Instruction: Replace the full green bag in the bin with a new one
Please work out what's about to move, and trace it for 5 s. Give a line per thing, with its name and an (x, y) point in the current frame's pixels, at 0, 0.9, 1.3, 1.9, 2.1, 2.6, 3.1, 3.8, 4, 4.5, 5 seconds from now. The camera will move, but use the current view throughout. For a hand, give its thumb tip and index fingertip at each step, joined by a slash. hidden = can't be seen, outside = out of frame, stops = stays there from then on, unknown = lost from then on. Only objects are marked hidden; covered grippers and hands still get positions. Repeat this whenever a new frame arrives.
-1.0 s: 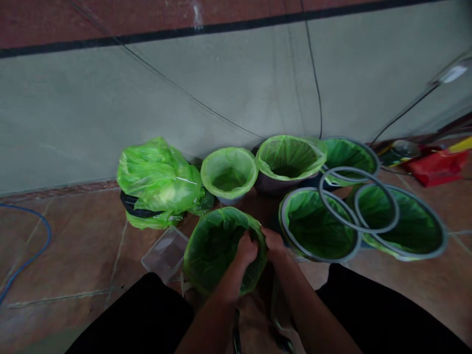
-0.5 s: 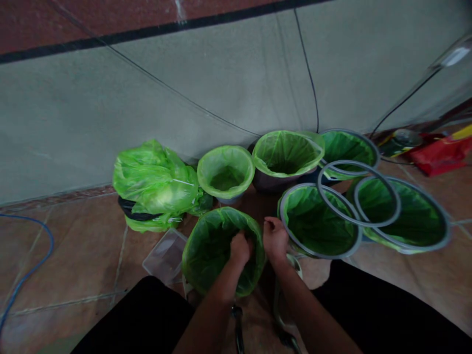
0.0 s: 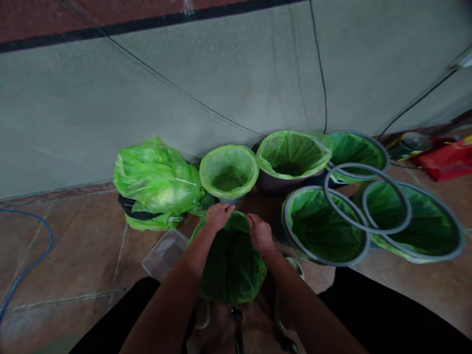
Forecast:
small bin lined with a green bag: (229, 258) (222, 234) (223, 236) (226, 231) (225, 231) (226, 229) (227, 230) (229, 231) (228, 233) (225, 238) (223, 235)
left hand: (232, 205)/(231, 210) (221, 248)/(219, 233) (195, 280)/(194, 270) (205, 265)/(210, 269) (205, 262)/(209, 264) (208, 260)/(207, 258) (209, 259)/(206, 257) (208, 258)/(206, 255) (206, 259)/(205, 255) (193, 248)/(185, 245) (201, 260)/(193, 257)
right hand: (249, 218)/(245, 216) (256, 230)/(254, 229) (260, 251)/(256, 242) (233, 257)/(231, 261) (233, 254)/(232, 258) (229, 260)/(229, 262) (236, 273)/(232, 273) (252, 268)/(244, 265) (256, 271)/(241, 263) (239, 280)/(234, 277) (240, 285)/(234, 274)

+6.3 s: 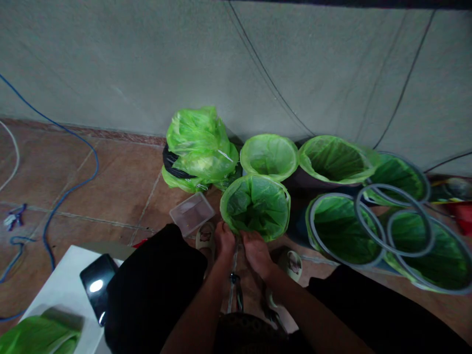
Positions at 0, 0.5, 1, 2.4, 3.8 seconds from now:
small bin lined with a green bag: (255, 206) (259, 214) (258, 215) (259, 217) (269, 217)
left hand: (224, 224)/(230, 226) (213, 219)/(213, 219) (236, 236)/(232, 233) (225, 224)/(218, 225) (260, 261)/(264, 256)
right hand: (245, 241)/(238, 235) (248, 240)/(246, 226) (273, 247)/(270, 249) (249, 228)/(250, 227) (283, 254)/(276, 255)

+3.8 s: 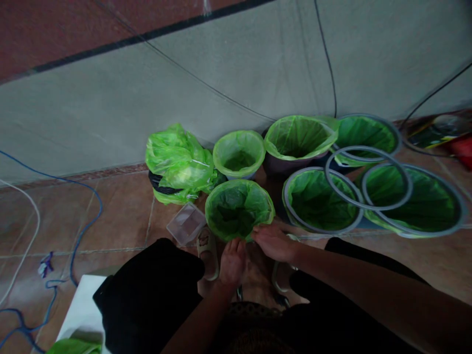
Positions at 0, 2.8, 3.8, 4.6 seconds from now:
left hand: (243, 251)/(247, 245) (214, 247)/(209, 238) (222, 241)/(225, 230) (236, 245)/(241, 245)
right hand: (259, 239)/(256, 242) (259, 248)/(249, 237) (255, 225)/(254, 226) (255, 239)/(253, 241)

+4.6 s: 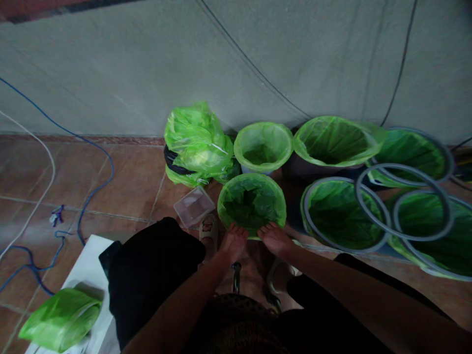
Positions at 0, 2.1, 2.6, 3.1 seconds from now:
gray plastic retaining ring: (403, 202) (247, 180) (251, 201) (250, 205)
right hand: (264, 238)/(261, 239) (282, 206)/(274, 188) (285, 201)/(286, 203) (282, 203)/(285, 202)

